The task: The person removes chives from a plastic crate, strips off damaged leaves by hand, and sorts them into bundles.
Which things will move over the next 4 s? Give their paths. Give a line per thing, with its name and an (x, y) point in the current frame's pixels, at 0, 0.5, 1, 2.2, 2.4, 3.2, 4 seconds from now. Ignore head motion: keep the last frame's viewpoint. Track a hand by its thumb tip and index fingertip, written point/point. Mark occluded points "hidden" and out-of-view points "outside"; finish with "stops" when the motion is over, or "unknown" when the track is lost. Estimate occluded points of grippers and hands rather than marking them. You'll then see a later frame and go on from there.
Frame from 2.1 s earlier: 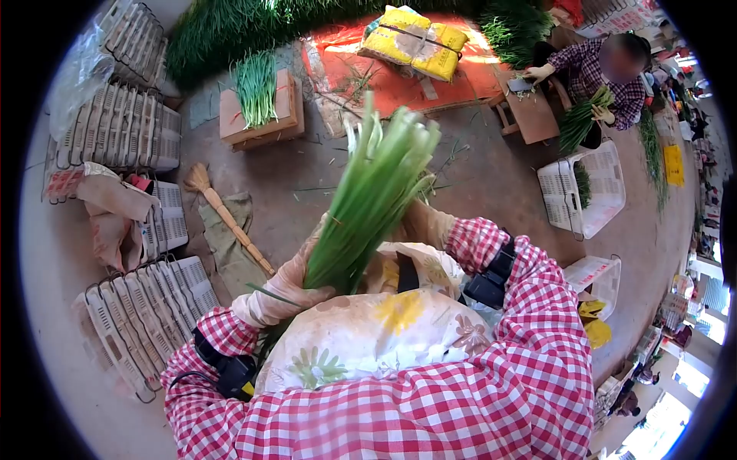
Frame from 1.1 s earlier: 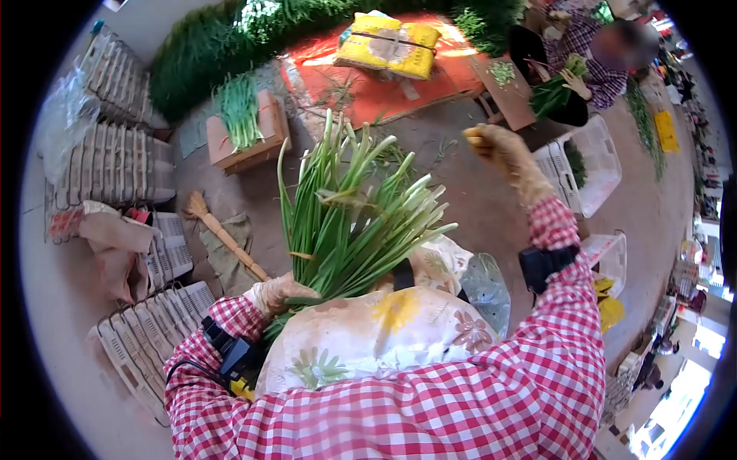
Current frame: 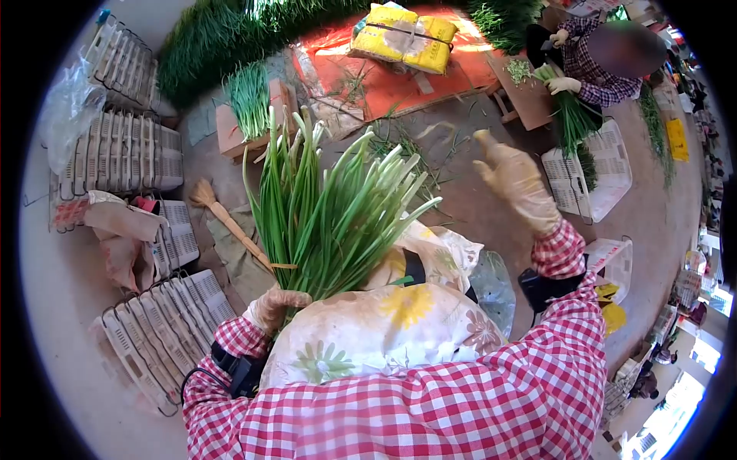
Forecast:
bunch of green chives: (322, 224) (313, 223) (308, 218) hidden hidden hidden hidden
left hand: (301, 300)/(309, 294) (295, 297)/(303, 294) (305, 305)/(311, 274) unknown
right hand: (477, 162)/(478, 145) (443, 291)/(423, 291) (371, 209)/(376, 218) (454, 166)/(455, 162) (480, 167)/(482, 164) (398, 157)/(402, 155) (394, 187)/(376, 187)

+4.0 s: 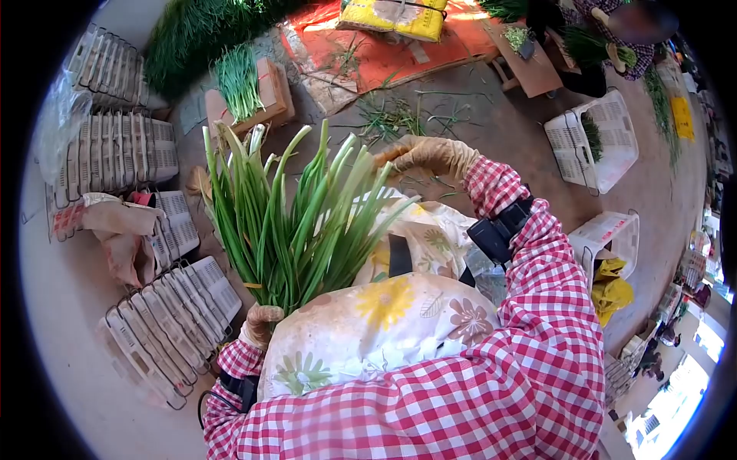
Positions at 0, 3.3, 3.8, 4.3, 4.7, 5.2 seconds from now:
bunch of green chives: hidden hidden hidden (283, 229) (288, 231) (298, 224)
right hand: (387, 170)/(369, 170) (425, 145)/(428, 143) (341, 226)/(344, 204) (339, 264)/(335, 255) (549, 231)/(514, 242) (386, 235)/(398, 225)

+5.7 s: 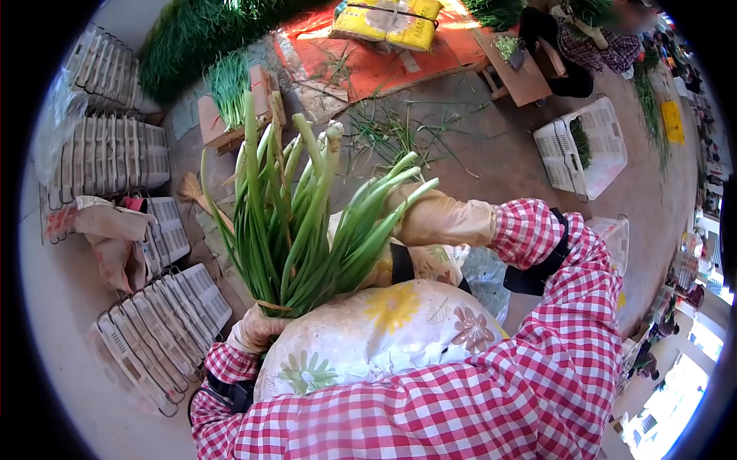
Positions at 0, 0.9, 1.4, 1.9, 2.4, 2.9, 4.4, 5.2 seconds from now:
bunch of green chives: (302, 230) (289, 233) (290, 233) (299, 233) (301, 231) (298, 231) (299, 231) (297, 216)
left hand: (283, 326)/(287, 324) (277, 322)/(280, 321) (275, 332)/(279, 327) (284, 317)/(294, 309) (281, 324)/(294, 316) (277, 331)/(283, 311) (281, 304)/(293, 287) (300, 300)/(305, 259)
right hand: (382, 224)/(380, 216) (353, 187)/(359, 192) (473, 108)/(451, 97) (360, 214)/(355, 198) (381, 120)/(386, 119) (388, 177)/(393, 175) (361, 211)/(367, 200) (382, 184)/(377, 172)

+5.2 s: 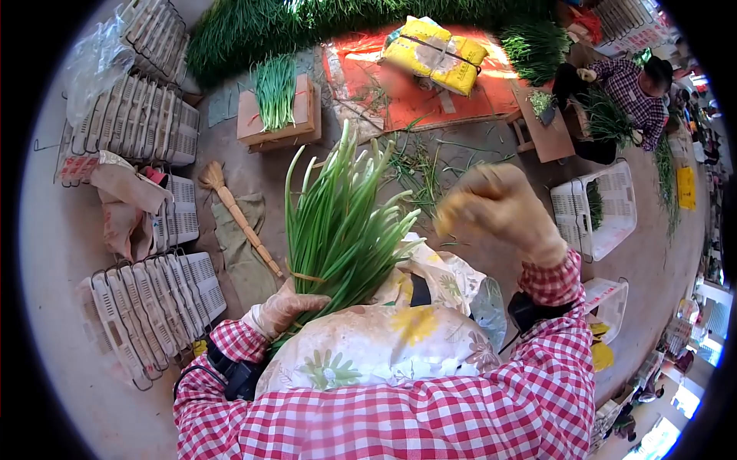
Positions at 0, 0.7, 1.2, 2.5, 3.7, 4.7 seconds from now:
bunch of green chives: (340, 228) (353, 231) (358, 234) (371, 242) (364, 246) (359, 240)
left hand: (327, 305)/(337, 269) (341, 302)/(348, 274) (335, 288)/(347, 275) (358, 301)/(366, 281) (343, 301)/(349, 287) (336, 306)/(341, 280)
right hand: (443, 214)/(436, 203) (409, 193)/(405, 175) (417, 175)/(407, 162) (405, 208)/(407, 201) (425, 210)/(425, 205) (472, 205)/(469, 202)

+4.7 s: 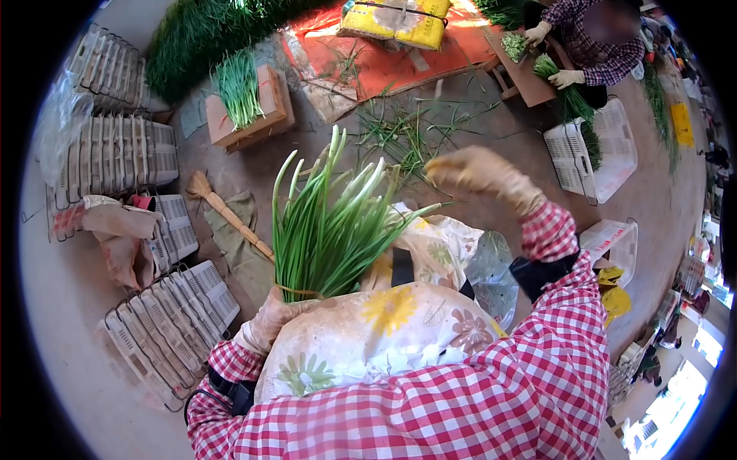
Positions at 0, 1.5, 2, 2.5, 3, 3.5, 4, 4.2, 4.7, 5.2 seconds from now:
left hand: (317, 305)/(320, 275) (318, 309)/(322, 277) (318, 302)/(325, 281) (318, 302)/(327, 276) (311, 298)/(322, 278) (325, 305)/(335, 292) (335, 305)/(341, 290) (332, 300)/(338, 288) (312, 295)/(325, 282) (319, 309)/(331, 283)
right hand: (447, 169)/(446, 165) (405, 217)/(387, 227) (381, 209)/(366, 234) (359, 203)/(363, 179) (541, 46)/(538, 38) (364, 218)/(356, 202) (373, 203)/(366, 190) (377, 179)/(374, 171) (487, 103)/(491, 101) (438, 156)/(436, 150)

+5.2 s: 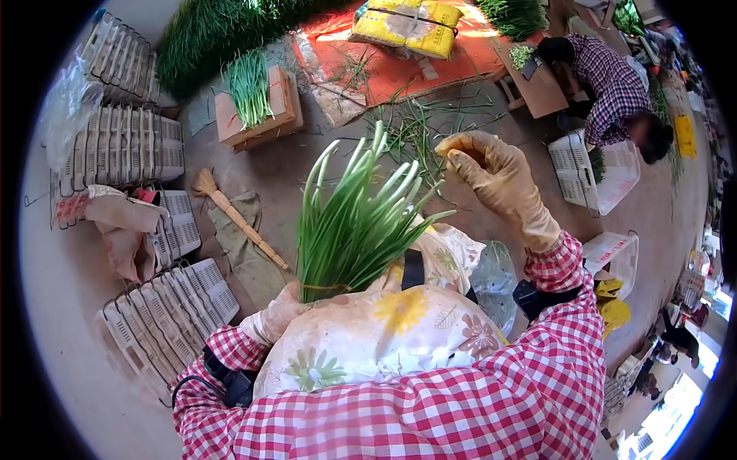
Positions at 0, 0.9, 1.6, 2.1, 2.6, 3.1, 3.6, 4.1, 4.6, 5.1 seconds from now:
bunch of green chives: (348, 224) (340, 234) (381, 216) (389, 232) (378, 232) (319, 207) (294, 216) (291, 207) (294, 213) (297, 220)
left hand: (326, 304)/(338, 280) (328, 309)/(342, 277) (349, 303)/(348, 248) (341, 329)/(359, 271) (330, 285)/(353, 266) (319, 298)/(332, 262) (312, 299)/(317, 258) (322, 294)/(322, 257) (315, 301)/(313, 260) (313, 308)/(318, 269)
right hand: (449, 157)/(446, 152) (426, 193)/(404, 195) (390, 187)/(359, 208) (411, 187)/(385, 196) (379, 208)/(355, 222) (487, 170)/(478, 164) (366, 326)/(364, 317) (346, 245)/(344, 216) (495, 159)/(488, 128) (469, 196)/(457, 189)

